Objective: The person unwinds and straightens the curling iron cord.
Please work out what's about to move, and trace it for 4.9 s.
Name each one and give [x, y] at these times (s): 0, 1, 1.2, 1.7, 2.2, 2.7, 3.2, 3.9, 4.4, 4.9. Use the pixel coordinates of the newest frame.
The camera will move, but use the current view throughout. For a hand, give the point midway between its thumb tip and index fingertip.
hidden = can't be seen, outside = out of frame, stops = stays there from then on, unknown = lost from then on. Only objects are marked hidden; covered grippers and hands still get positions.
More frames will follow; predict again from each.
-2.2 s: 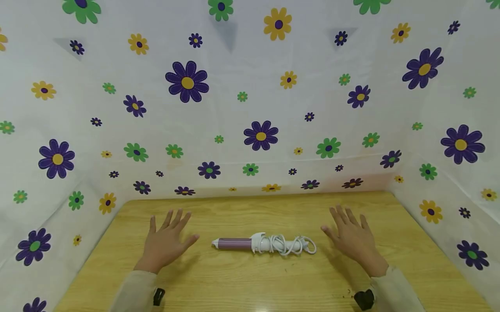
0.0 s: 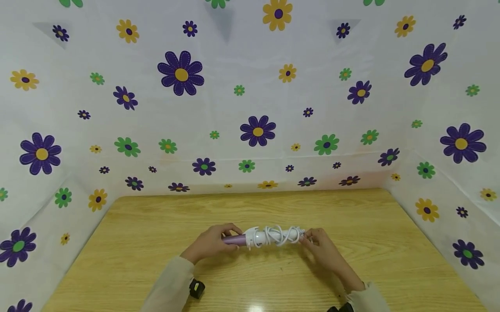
white and purple curling iron with cord: [258, 237] [252, 241] [249, 242] [248, 238] [243, 235] [243, 236] [240, 235] stops
left hand: [243, 239] [236, 242] [233, 242] [231, 239] [227, 237] [225, 237] [223, 236] stops
right hand: [301, 238] [296, 244] [297, 246] [292, 246] [302, 250] [304, 240] [314, 231] [334, 232] [335, 233] [316, 224]

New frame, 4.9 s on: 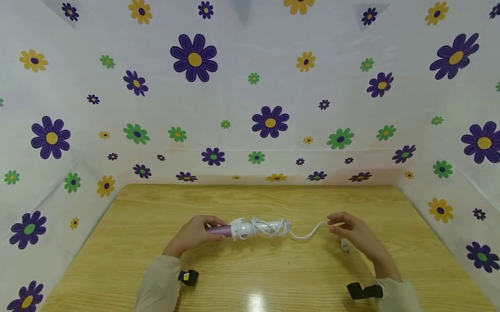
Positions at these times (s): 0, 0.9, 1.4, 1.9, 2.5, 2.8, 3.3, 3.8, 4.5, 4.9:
white and purple curling iron with cord: [247, 229] [246, 230] [246, 230] [245, 226] [246, 229] [244, 228] [243, 222] [242, 220] [243, 221] [246, 224]
right hand: [327, 220] [285, 217] [288, 218] [297, 230] [298, 215] [303, 209] [327, 220] [325, 229] [323, 226] [313, 222]

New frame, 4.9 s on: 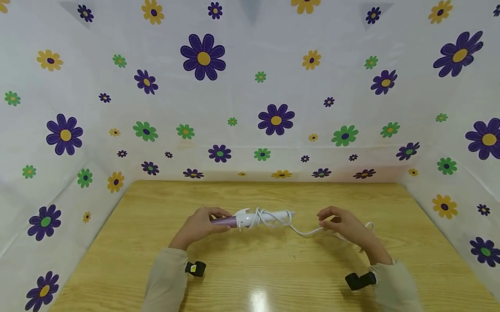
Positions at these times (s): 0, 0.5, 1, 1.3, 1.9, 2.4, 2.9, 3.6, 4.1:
right hand: [317, 218] [289, 223] [284, 217] [291, 208] [308, 207] [324, 220] [330, 223] [317, 215] [294, 215]

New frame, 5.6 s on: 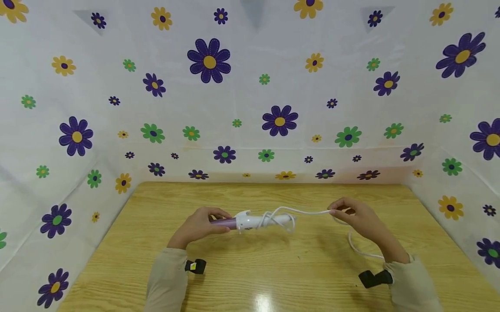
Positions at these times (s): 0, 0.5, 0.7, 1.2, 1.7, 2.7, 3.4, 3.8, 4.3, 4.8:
right hand: [328, 209] [342, 224] [341, 221] [332, 215] [309, 218] [304, 218] [313, 224] [313, 234] [314, 221] [313, 209]

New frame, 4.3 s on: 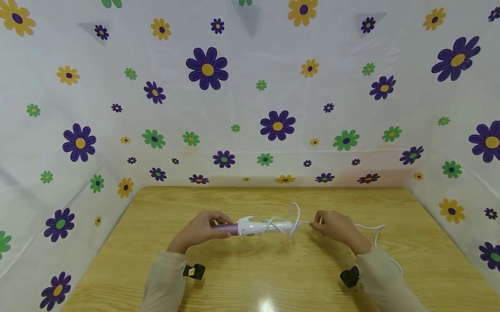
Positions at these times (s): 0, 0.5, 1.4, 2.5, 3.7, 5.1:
white and purple curling iron with cord: [252, 228] [251, 229] [245, 228] [232, 219] [236, 223] [236, 225]
left hand: [234, 227] [234, 229] [229, 228] [214, 222] [218, 224] [218, 224]
right hand: [313, 224] [311, 213] [332, 210] [355, 237] [341, 233] [284, 224]

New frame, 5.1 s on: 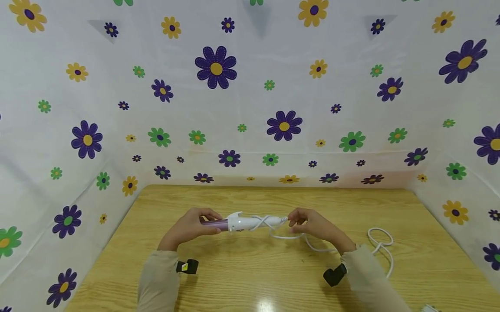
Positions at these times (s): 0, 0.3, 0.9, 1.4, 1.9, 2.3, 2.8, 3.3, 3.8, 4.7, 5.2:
right hand: [289, 223] [290, 230] [290, 237] [293, 236] [299, 221] [303, 216] [323, 219] [326, 227] [322, 230] [299, 223] [288, 226]

